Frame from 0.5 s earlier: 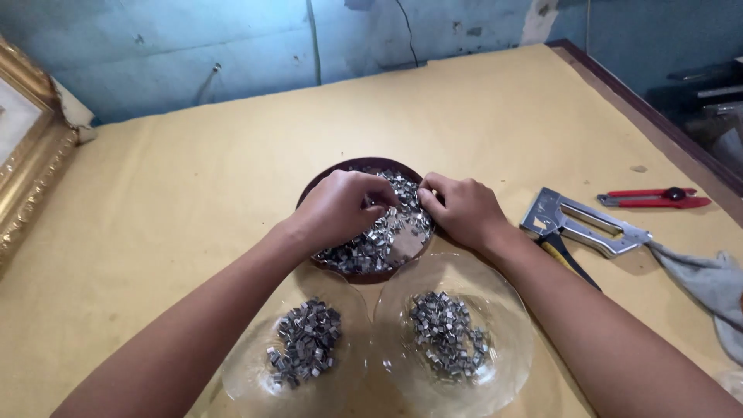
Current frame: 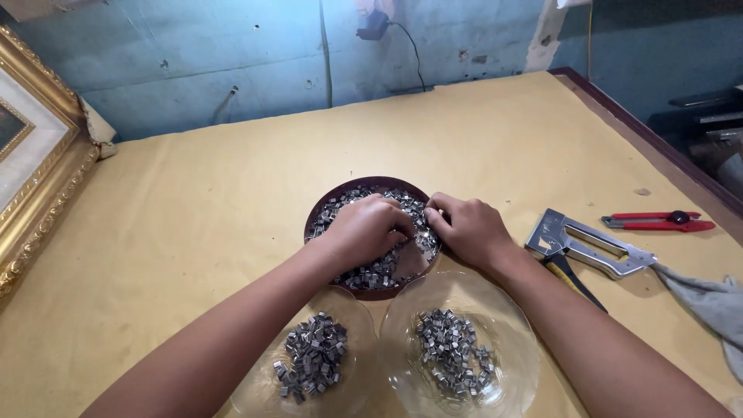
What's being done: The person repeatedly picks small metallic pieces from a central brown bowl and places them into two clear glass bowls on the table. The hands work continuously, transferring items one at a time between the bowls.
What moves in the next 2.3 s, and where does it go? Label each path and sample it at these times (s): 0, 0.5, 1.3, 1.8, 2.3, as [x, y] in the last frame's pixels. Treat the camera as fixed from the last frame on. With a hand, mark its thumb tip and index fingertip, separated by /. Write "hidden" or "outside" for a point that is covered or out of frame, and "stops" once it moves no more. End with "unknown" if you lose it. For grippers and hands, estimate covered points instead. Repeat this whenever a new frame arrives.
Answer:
small metal piece: [410, 237] [404, 236] [409, 231] [435, 239] hidden
left hand: [402, 239]/[403, 238] [399, 239]/[399, 232] [403, 234]/[404, 231] [428, 244]/[431, 241] [391, 232]/[393, 225]

